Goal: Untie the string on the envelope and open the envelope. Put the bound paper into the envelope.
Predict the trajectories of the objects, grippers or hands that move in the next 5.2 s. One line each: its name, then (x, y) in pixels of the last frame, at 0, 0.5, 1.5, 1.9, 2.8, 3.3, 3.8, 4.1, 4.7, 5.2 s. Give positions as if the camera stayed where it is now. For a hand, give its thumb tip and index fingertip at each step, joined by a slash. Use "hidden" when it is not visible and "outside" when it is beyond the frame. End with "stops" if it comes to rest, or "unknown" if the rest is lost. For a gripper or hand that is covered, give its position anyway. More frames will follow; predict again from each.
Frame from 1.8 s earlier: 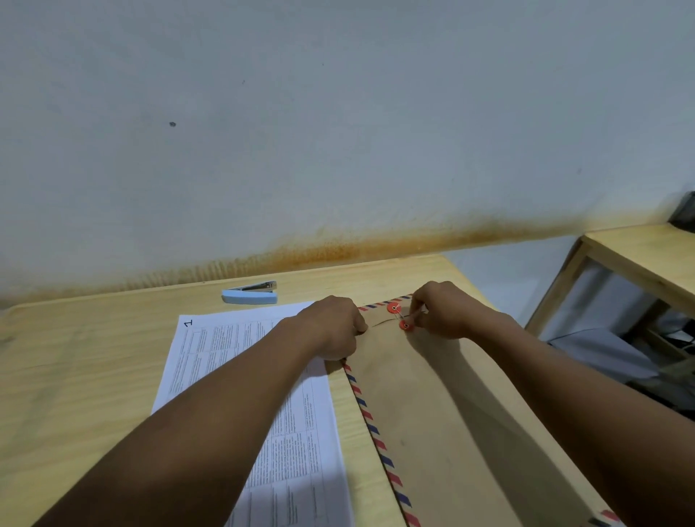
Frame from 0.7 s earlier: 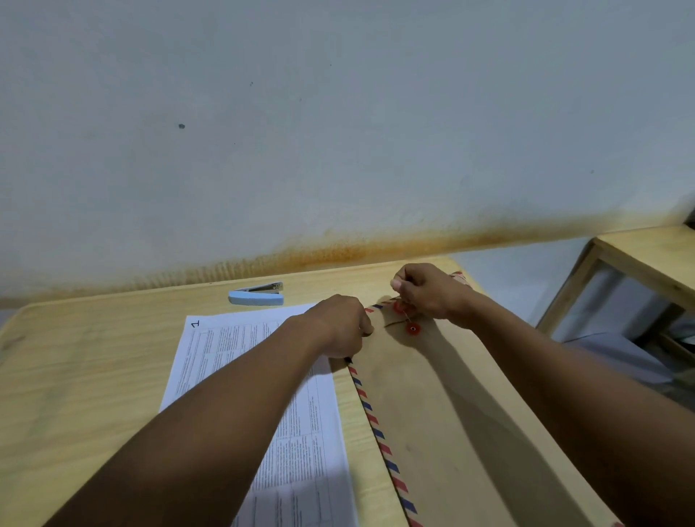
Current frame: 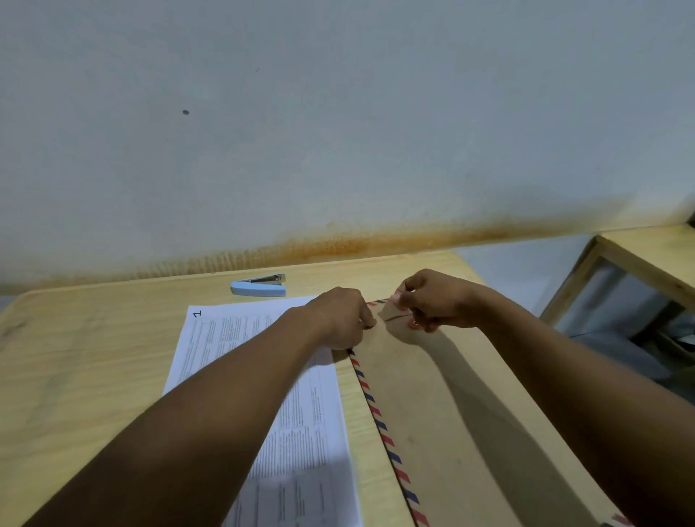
brown string-tie envelope with striped border: (462, 407) (461, 401) (428, 343) (400, 289) (90, 379) outside outside outside outside outside
left hand: (351, 323)/(372, 320) (362, 331)/(375, 318) (386, 219)/(384, 181) (364, 118)/(348, 92) (157, 263)/(121, 223) (145, 307)/(123, 298) (148, 322)/(133, 288) (110, 322)/(122, 318) (119, 334)/(77, 316) (111, 367)/(39, 325)
right hand: (395, 300)/(398, 311) (414, 278)/(422, 285) (451, 211)/(455, 211) (440, 109)/(449, 80) (206, 294)/(191, 282) (179, 323)/(154, 300) (185, 324)/(156, 300) (196, 317)/(167, 289) (265, 305)/(246, 314) (258, 301)/(242, 300)

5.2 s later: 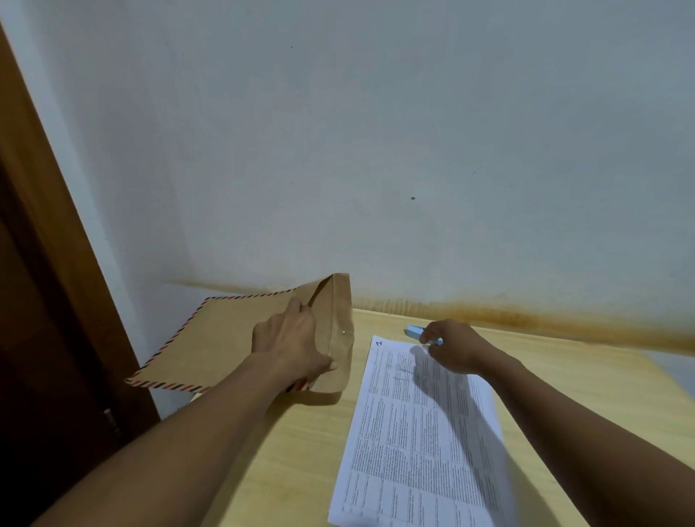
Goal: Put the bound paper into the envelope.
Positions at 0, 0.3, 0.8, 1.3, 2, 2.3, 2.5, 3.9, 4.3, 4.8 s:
brown string-tie envelope with striped border: (248, 340) (241, 354) (252, 347) (254, 341) (254, 341) (258, 340) (259, 339) (259, 345) (263, 344) (276, 346)
stapled stack of printed paper: (424, 429) (424, 430) (404, 439) (401, 431) (415, 439) (466, 419) (508, 345) (418, 327) (374, 344) (358, 350)
left hand: (339, 363)/(305, 322) (332, 395)/(305, 352) (337, 402)/(313, 337) (343, 395)/(313, 335) (350, 392)/(316, 338) (355, 394)/(320, 337) (358, 392)/(321, 329) (361, 410)/(340, 325) (363, 415)/(342, 333) (368, 420)/(347, 341)
right hand: (435, 346)/(420, 342) (429, 369)/(426, 350) (446, 390)/(458, 355) (459, 388)/(467, 385) (473, 387)/(460, 376) (543, 359)/(509, 355) (572, 295)/(534, 288) (492, 305)/(468, 294) (414, 328)/(393, 312) (381, 343)/(378, 328)

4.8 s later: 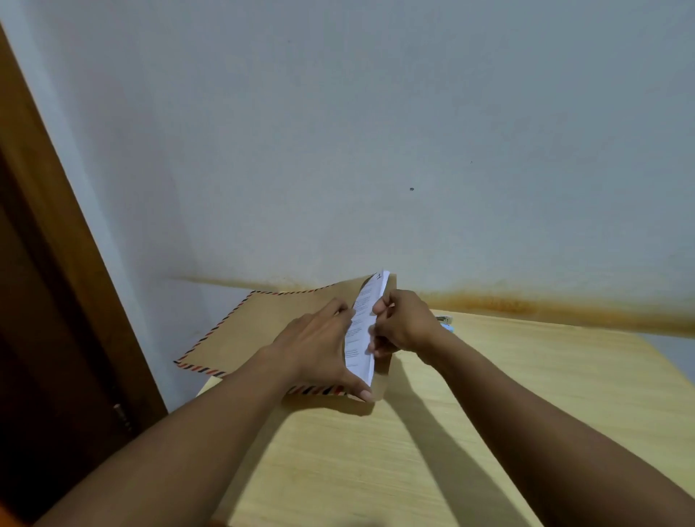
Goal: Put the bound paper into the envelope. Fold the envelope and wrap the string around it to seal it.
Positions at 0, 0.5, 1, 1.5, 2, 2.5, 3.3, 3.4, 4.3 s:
brown string-tie envelope with striped border: (282, 335) (276, 338) (291, 351) (293, 365) (288, 364) (304, 378) (325, 380) stops
left hand: (373, 403)/(350, 329) (366, 396)/(340, 317) (399, 409)/(372, 341) (346, 416)/(333, 422) (348, 425)/(322, 370) (345, 457)/(329, 382) (359, 448)/(319, 365) (368, 449)/(320, 365) (370, 435)/(319, 366)
right hand: (383, 330)/(380, 315) (397, 314)/(387, 317) (376, 345)/(381, 362) (387, 389)/(392, 394) (353, 388)/(348, 393) (340, 406)/(332, 415) (337, 415)/(345, 412) (342, 410)/(349, 409) (390, 435)/(389, 435)

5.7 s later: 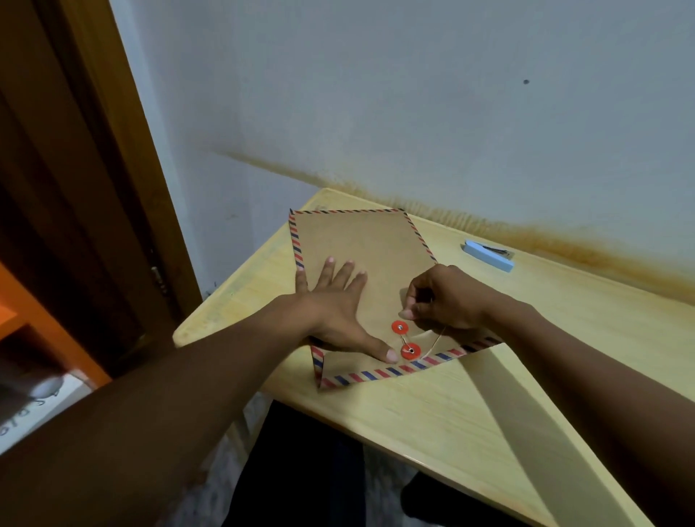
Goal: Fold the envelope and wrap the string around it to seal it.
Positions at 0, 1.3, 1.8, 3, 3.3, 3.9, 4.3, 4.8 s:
left hand: (391, 357)/(362, 269) (378, 372)/(355, 276) (380, 376)/(356, 276) (403, 361)/(355, 277) (404, 361)/(354, 277) (380, 371)/(355, 279) (376, 382)/(356, 278) (376, 382)/(357, 278)
right hand: (401, 313)/(409, 312) (407, 363)/(401, 365) (377, 333)/(389, 328) (422, 321)/(418, 324) (430, 372)/(431, 367) (416, 383)/(403, 373) (392, 353)/(386, 347) (377, 325)/(382, 327)

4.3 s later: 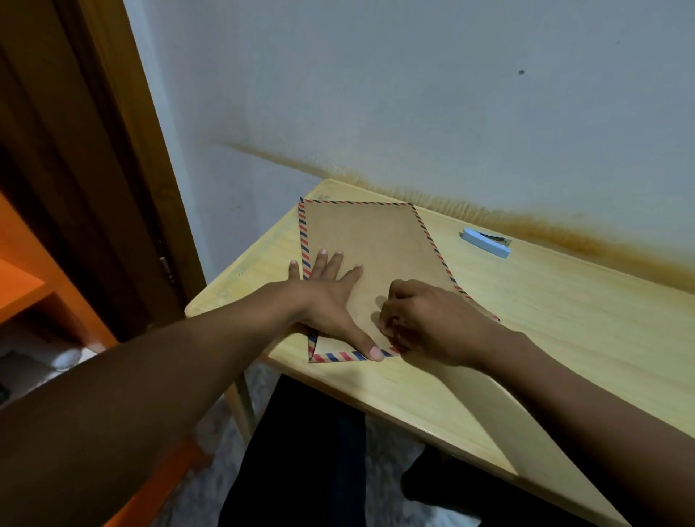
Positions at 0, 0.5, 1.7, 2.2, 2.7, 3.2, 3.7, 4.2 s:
brown string-tie envelope with striped border: (375, 274) (372, 270) (388, 242) (635, 162) (613, 279) (586, 335) (554, 332) (506, 314)
light blue stapler: (485, 242) (485, 242) (485, 242) (485, 242) (485, 242) (485, 242) (478, 241) (448, 249)
left hand: (376, 356)/(358, 262) (376, 355)/(359, 261) (391, 235)/(397, 233) outside (546, 170)/(556, 164) (550, 239)/(549, 233) (475, 244)/(470, 238) (451, 256)/(431, 244)
right hand: (391, 328)/(386, 323) (378, 303)/(382, 305) (488, 281)/(491, 271) outside outside (585, 281)/(588, 266) (547, 286)/(548, 272) (500, 270)/(502, 258)

